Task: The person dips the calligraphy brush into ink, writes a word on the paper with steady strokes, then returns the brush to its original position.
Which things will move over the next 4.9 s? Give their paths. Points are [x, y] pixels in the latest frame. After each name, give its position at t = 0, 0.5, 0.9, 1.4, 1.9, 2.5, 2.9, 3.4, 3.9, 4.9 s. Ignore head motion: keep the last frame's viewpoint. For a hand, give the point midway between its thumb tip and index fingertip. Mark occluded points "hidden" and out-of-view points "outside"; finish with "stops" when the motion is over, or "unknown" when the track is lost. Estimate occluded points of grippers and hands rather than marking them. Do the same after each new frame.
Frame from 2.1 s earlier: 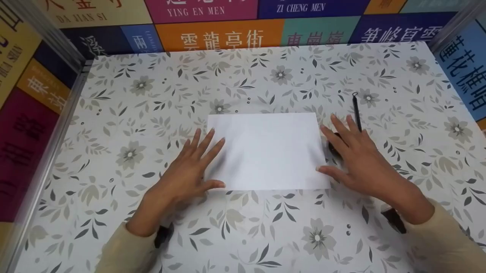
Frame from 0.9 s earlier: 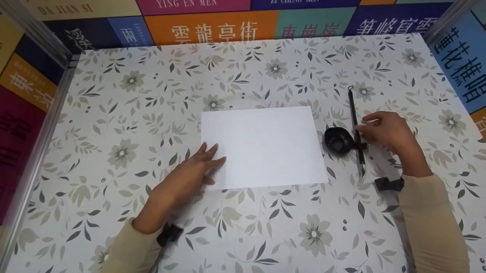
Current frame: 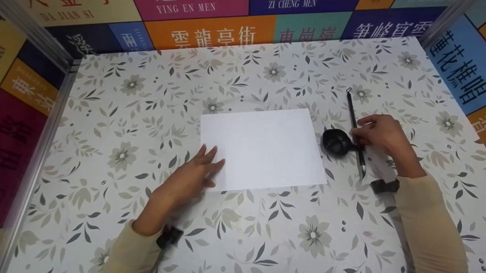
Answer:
black calligraphy brush: [355, 134] [366, 127] [403, 89] [373, 93] [383, 88] [321, 73] [265, 69] [242, 81] [241, 85] [239, 86]
right hand: [358, 123] [368, 114] [394, 95] [368, 100] [373, 96] [317, 76] [263, 75] [242, 85] [240, 88] [238, 90]

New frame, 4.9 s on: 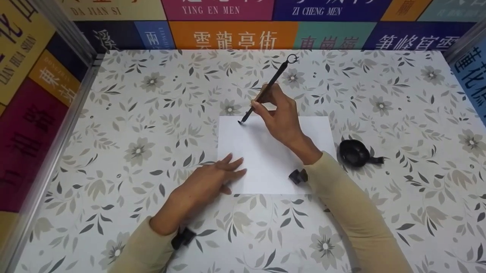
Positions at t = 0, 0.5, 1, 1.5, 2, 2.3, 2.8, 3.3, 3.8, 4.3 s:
black calligraphy brush: [265, 91] [261, 94] [259, 96] [256, 100] [266, 92] stops
right hand: [260, 94] [258, 98] [255, 102] [253, 105] [261, 96] [261, 95] [260, 97] [262, 98] stops

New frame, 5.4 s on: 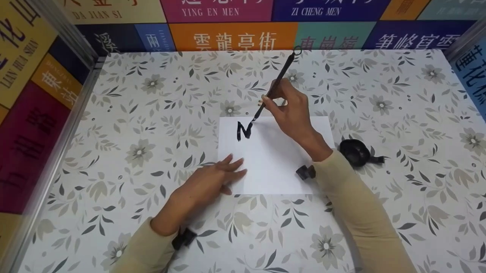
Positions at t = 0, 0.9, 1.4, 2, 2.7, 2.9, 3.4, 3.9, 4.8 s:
black calligraphy brush: [273, 88] [287, 93] [284, 94] [282, 95] [282, 96] [282, 96] [284, 94] [285, 93] [288, 91]
right hand: [271, 90] [282, 94] [279, 96] [279, 98] [280, 102] [280, 103] [282, 100] [282, 97] [284, 93]

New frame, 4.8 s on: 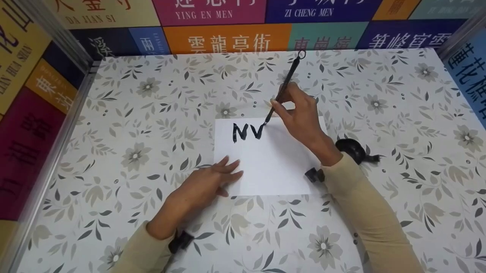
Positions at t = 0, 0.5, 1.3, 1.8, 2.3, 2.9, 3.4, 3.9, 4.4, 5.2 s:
black calligraphy brush: [282, 92] [292, 86] [295, 91] [293, 92] [291, 94] [288, 96] [301, 87] [302, 87] [298, 89] [294, 93]
right hand: [278, 94] [289, 89] [291, 93] [289, 95] [288, 97] [287, 101] [296, 92] [297, 91] [295, 93] [292, 99]

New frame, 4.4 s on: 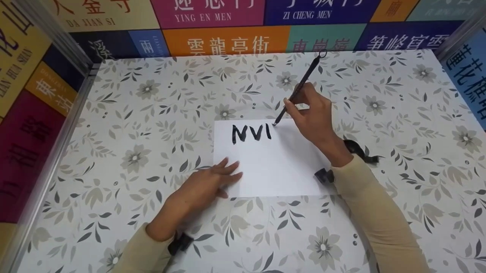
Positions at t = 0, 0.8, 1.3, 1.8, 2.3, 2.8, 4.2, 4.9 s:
black calligraphy brush: [297, 90] [292, 94] [302, 88] [299, 90] [300, 89] [299, 90] [286, 99] [320, 92]
right hand: [294, 94] [291, 100] [298, 94] [294, 93] [297, 92] [297, 95] [286, 105] [314, 93]

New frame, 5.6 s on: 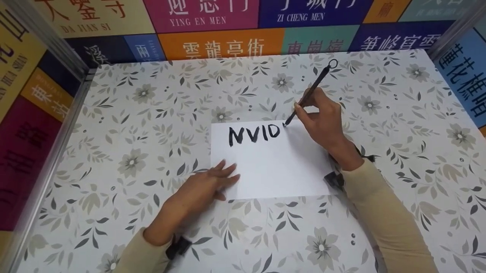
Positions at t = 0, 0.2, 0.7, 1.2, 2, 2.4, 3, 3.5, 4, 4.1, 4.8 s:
black calligraphy brush: [308, 95] [308, 95] [304, 98] [306, 96] [316, 91] [313, 92] [312, 94] [319, 88] stops
right hand: [303, 97] [303, 99] [301, 103] [305, 102] [311, 94] [310, 97] [310, 100] [314, 93] stops

